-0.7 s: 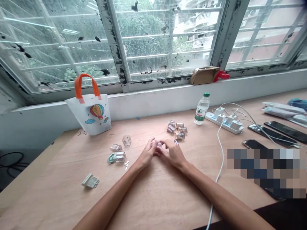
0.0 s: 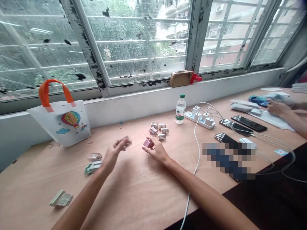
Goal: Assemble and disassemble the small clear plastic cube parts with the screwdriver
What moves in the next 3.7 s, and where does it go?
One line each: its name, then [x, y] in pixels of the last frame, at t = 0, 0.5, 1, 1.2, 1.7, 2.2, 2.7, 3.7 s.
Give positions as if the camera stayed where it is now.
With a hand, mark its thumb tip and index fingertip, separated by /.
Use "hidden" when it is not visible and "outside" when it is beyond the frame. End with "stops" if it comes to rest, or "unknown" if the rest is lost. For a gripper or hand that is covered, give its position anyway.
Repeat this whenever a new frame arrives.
pink pencil sharpener body: [149, 144] [147, 148] [146, 146] [147, 146] [141, 148] [140, 144] [180, 129] [174, 134]
clear plastic sharpener cover: [126, 142] [130, 147] [134, 147] [135, 147] [138, 150] [137, 146] [177, 128] [172, 133]
clear plastic sharpener cover: [97, 165] [97, 165] [97, 165] [97, 165] [97, 165] [97, 165] [97, 165] [100, 171]
left hand: [127, 139]/[128, 139] [136, 149]/[133, 144] [137, 150]/[136, 142] [139, 151]/[138, 143] [142, 156]/[140, 149] [141, 153]/[140, 146] [137, 149]/[136, 144] [96, 177]/[106, 165]
right hand: [143, 147]/[145, 138] [141, 154]/[147, 147] [144, 148]/[144, 143] [148, 141]/[145, 141] [143, 145]/[140, 139] [138, 149]/[137, 140] [174, 125]/[178, 126] [149, 150]/[147, 146]

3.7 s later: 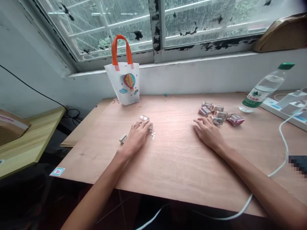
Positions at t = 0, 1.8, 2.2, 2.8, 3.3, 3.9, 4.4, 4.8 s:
clear plastic sharpener cover: [150, 128] [193, 126] [178, 107] [188, 112] [181, 114] [156, 125] stops
green pencil sharpener body: [144, 122] [144, 122] [144, 122] [144, 122] [144, 122] [143, 125] [142, 127] [155, 129]
small red and purple screwdriver: [223, 120] [223, 120] [223, 120] [199, 118] [197, 121] stops
left hand: [145, 131]/[153, 124] [190, 130]/[189, 119] [177, 107]/[177, 105] [188, 111]/[189, 112] [186, 117]/[180, 111] [150, 124]/[149, 117] [139, 127]/[139, 128] [154, 127]/[155, 125]

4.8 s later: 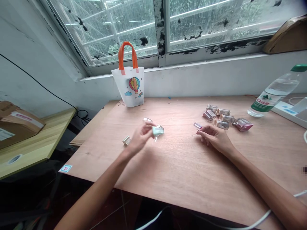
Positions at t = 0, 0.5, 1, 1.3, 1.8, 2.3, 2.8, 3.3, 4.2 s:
green pencil sharpener body: [156, 131] [188, 125] [193, 123] [194, 124] [194, 120] [192, 115] [196, 114] [191, 116] [195, 120]
left hand: [156, 129]/[157, 127] [187, 126]/[193, 121] [189, 126]/[197, 122] [190, 127]/[199, 123] [191, 124]/[195, 120] [191, 119]/[188, 115] [192, 121]/[191, 112] [191, 120]/[190, 114] [199, 129]/[195, 119]
right hand: [198, 132]/[200, 133] [200, 128]/[202, 130] [196, 128]/[197, 134] [196, 128]/[198, 133] [199, 122]/[200, 126] [192, 129]/[192, 130] [201, 122]/[201, 124] [201, 130]/[200, 131] [200, 123]/[200, 128]

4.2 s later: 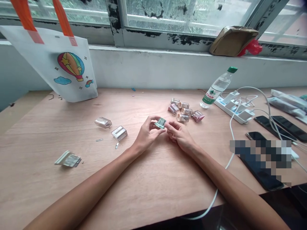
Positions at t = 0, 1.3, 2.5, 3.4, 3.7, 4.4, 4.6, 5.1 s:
green pencil sharpener body: [161, 123] [149, 117] [162, 126] [162, 126] [162, 125] [163, 127] [163, 127] [158, 135]
left hand: [165, 130]/[161, 119] [155, 121]/[149, 112] [167, 133]/[166, 121] [165, 132]/[167, 120] [165, 132]/[167, 120] [165, 134]/[168, 120] [166, 135]/[169, 120] [159, 139]/[162, 129]
right hand: [166, 124]/[166, 128] [159, 135]/[157, 135] [166, 124]/[166, 126] [166, 126]/[166, 127] [166, 126]/[167, 126] [166, 127]/[164, 123] [166, 127]/[163, 124] [168, 121]/[166, 118]

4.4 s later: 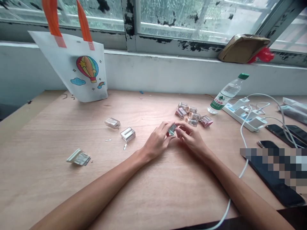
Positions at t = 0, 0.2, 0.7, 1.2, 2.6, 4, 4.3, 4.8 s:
green pencil sharpener body: [172, 129] [173, 130] [167, 137] [169, 134] [166, 140] stops
small red and purple screwdriver: hidden hidden [173, 123] [189, 118] [182, 130] stops
left hand: [174, 136]/[178, 123] [175, 137]/[178, 123] [168, 142]/[171, 132] [166, 140]/[170, 132] [167, 144]/[172, 135] stops
right hand: [176, 129]/[173, 125] [176, 130]/[173, 126] [177, 124]/[175, 120] [190, 118]/[190, 114] [184, 130]/[185, 116] [189, 128]/[184, 118] stops

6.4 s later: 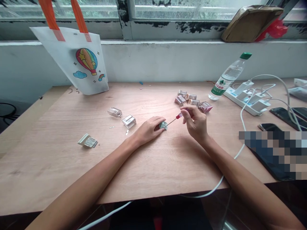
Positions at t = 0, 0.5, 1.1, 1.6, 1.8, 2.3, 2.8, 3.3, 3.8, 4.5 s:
small red and purple screwdriver: [177, 117] [178, 118] [177, 115] [179, 114] [179, 116] [179, 116] [179, 116] [178, 116] [177, 114] [186, 114]
right hand: [183, 112]/[181, 111] [179, 114]/[179, 105] [183, 110]/[183, 103] [187, 108]/[182, 103] [184, 109]/[182, 105] [183, 110]/[183, 101] [183, 109]/[185, 97] [182, 110]/[184, 100] [184, 109]/[184, 102] [189, 105]/[186, 102]

